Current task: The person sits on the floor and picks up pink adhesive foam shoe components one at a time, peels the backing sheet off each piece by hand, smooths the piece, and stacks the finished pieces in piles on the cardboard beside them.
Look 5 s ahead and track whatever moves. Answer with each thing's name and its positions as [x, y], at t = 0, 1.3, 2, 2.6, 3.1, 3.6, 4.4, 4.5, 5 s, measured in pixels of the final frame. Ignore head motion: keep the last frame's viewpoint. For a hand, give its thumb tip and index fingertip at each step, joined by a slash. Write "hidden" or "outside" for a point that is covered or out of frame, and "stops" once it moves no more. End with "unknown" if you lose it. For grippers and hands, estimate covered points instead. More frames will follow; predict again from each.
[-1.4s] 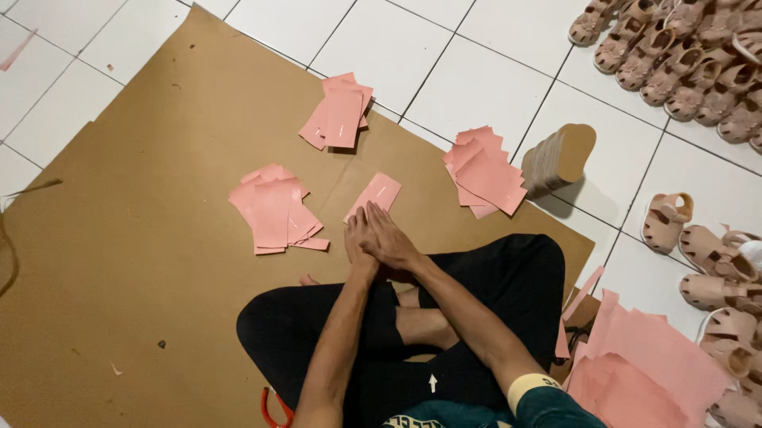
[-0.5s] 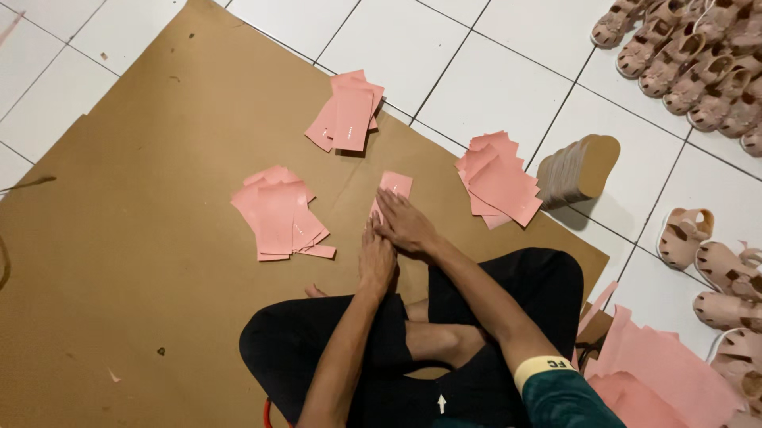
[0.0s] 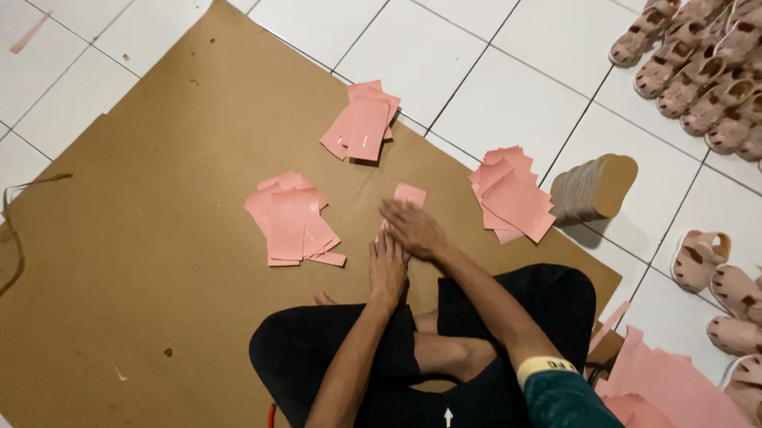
pink sheet with insole attached: [406, 206] [402, 209] [400, 192] [424, 199] [427, 176] [437, 179] [369, 112] stops
brown foam insole: [614, 184] [614, 184] [614, 184] [614, 184] [614, 184] [614, 184] [614, 184] [614, 184] [585, 161]
left hand: [407, 257]/[396, 232] [389, 236]/[384, 210] [397, 223]/[382, 206] [404, 229]/[412, 226] [421, 232]/[428, 227] [422, 227]/[426, 217] [307, 211]/[298, 204] [305, 205]/[297, 198] [500, 208]/[496, 197]
right hand: [386, 231]/[381, 207] [392, 180]/[400, 157] [437, 156]/[436, 156] [434, 219]/[433, 214] [456, 230]/[452, 217] [463, 232]/[456, 223] [403, 186]/[410, 177] [420, 207]/[425, 198] [556, 172]/[586, 158]

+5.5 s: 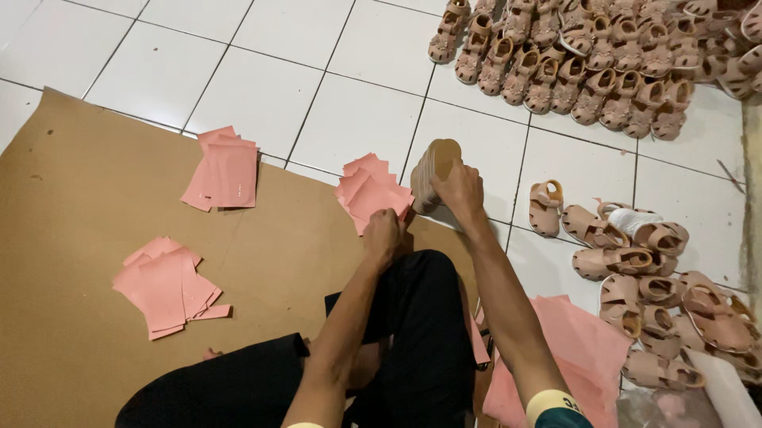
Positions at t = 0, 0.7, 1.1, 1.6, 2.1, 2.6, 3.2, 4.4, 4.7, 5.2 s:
pink adhesive sheet: [381, 203] [300, 236] [287, 231] [299, 245] [293, 256] [296, 231] [266, 175] [309, 241] stops
brown foam insole: [446, 164] [328, 222] [404, 199] [295, 244] [297, 242] [338, 220] [352, 158] [333, 233] [333, 232] [317, 239]
left hand: [405, 219]/[395, 217] [315, 241]/[314, 238] [283, 248]/[278, 242] [310, 267]/[295, 241] [273, 266]/[241, 253] [287, 254]/[284, 243] [255, 234]/[253, 215] [306, 266]/[302, 253] [303, 271]/[293, 254] [298, 275]/[295, 252]
right hand: [434, 179]/[452, 165] [315, 241]/[326, 229] [392, 191]/[389, 208] [298, 250]/[301, 234] [304, 257]/[305, 237] [313, 226]/[315, 221] [312, 166]/[316, 157] [327, 228]/[331, 227] [334, 216]/[338, 210] [323, 223]/[331, 209]

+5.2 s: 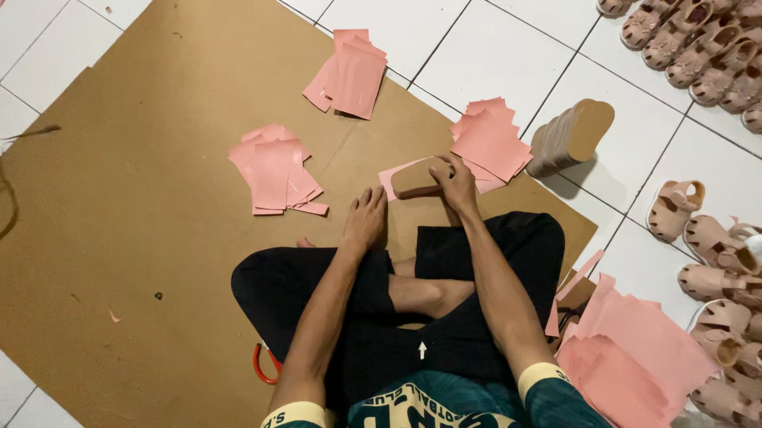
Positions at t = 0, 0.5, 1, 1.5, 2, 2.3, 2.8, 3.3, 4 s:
pink adhesive sheet: [410, 177] [411, 177] [411, 176] [412, 176] [416, 177] [415, 174] [415, 174] [414, 175] [415, 111]
left hand: [382, 208]/[385, 186] [383, 209]/[386, 185] [383, 209]/[386, 184] [391, 207]/[392, 187] [390, 210]/[395, 186] [390, 217]/[398, 188] [391, 211]/[399, 186] [413, 208]/[401, 185] [394, 137]/[398, 122]
right hand: [427, 164]/[436, 152] [417, 164]/[426, 151] [419, 167]/[428, 155] [421, 168]/[430, 156] [437, 168]/[451, 162] [437, 166]/[450, 167] [437, 164]/[450, 164] [433, 168]/[444, 166] [441, 140]/[438, 134]

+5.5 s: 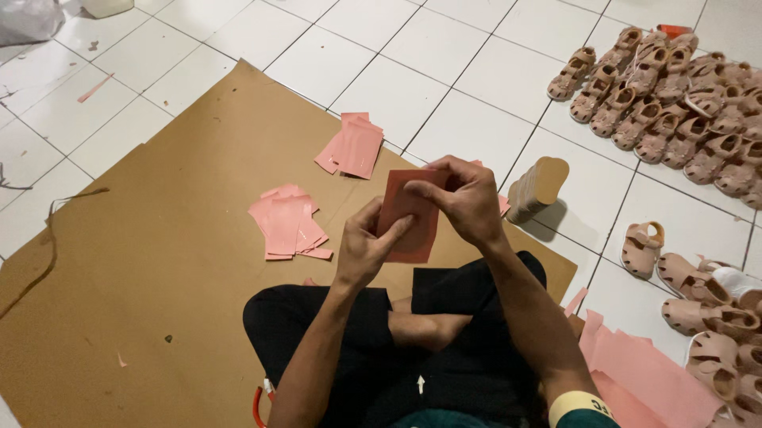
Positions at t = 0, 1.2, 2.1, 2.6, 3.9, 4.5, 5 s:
pink adhesive sheet: [411, 215] [394, 251] [407, 226] [405, 236] [404, 237] [404, 235] [377, 211]
left hand: [410, 220]/[409, 201] [412, 304]/[398, 264] [387, 266]/[367, 237] [401, 287]/[390, 259] [418, 304]/[407, 271] [418, 278]/[420, 252] [388, 233]/[365, 216]
right hand: [411, 185]/[416, 175] [382, 207]/[393, 185] [417, 238]/[433, 229] [423, 256]/[414, 254] [379, 253]/[374, 234] [456, 211]/[444, 208] [418, 236]/[429, 220]

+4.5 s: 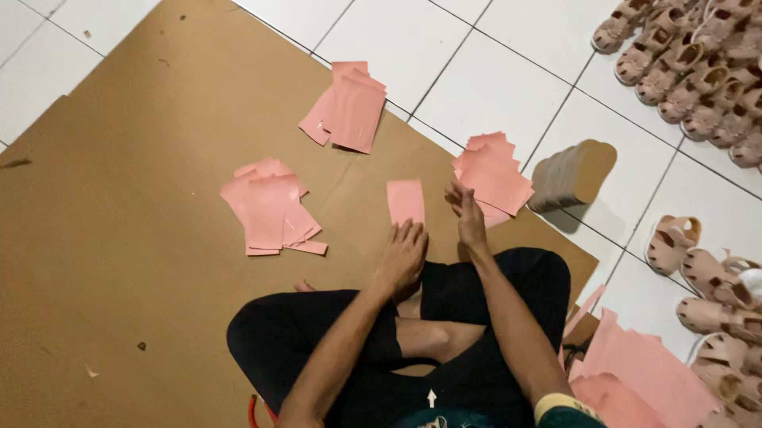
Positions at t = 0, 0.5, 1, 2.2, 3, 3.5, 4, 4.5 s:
pink adhesive sheet: [406, 208] [374, 179] [384, 193] [415, 215] [440, 183] [456, 190] [435, 191] [443, 195]
left hand: [420, 258]/[424, 229] [388, 206]/[360, 184] [394, 245]/[388, 215] [401, 251]/[394, 225] [421, 248]/[426, 235] [409, 265]/[423, 241] [407, 255]/[416, 239] [435, 275]/[437, 254]
right hand: [472, 186]/[454, 177] [426, 216]/[437, 193] [368, 209]/[392, 177] [429, 196]/[437, 195] [461, 241]/[447, 228] [460, 247]/[452, 237] [466, 252]/[450, 241] [464, 254]/[455, 240]

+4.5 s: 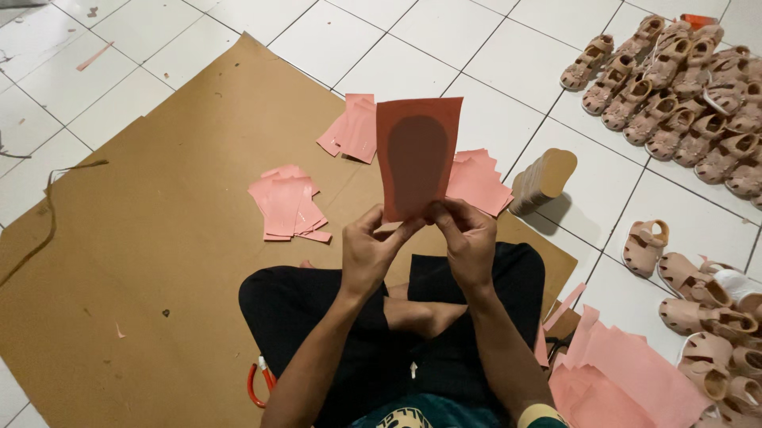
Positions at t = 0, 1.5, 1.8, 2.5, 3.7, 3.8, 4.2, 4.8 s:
pink adhesive sheet: [417, 158] [409, 161] [405, 169] [426, 217] [421, 196] [421, 196] [421, 194] [407, 211]
left hand: [410, 218]/[413, 206] [385, 212]/[396, 204] [385, 212]/[387, 203] [390, 249]/[388, 234] [394, 243]/[397, 241] [395, 244]/[397, 242] [395, 247]/[397, 241] [410, 273]/[398, 238]
right hand: [435, 208]/[429, 199] [432, 214]/[423, 208] [434, 207]/[435, 210] [445, 212]/[444, 208] [440, 184]/[439, 180] [440, 184]/[439, 180] [442, 183]/[442, 177] [391, 234]/[403, 216]

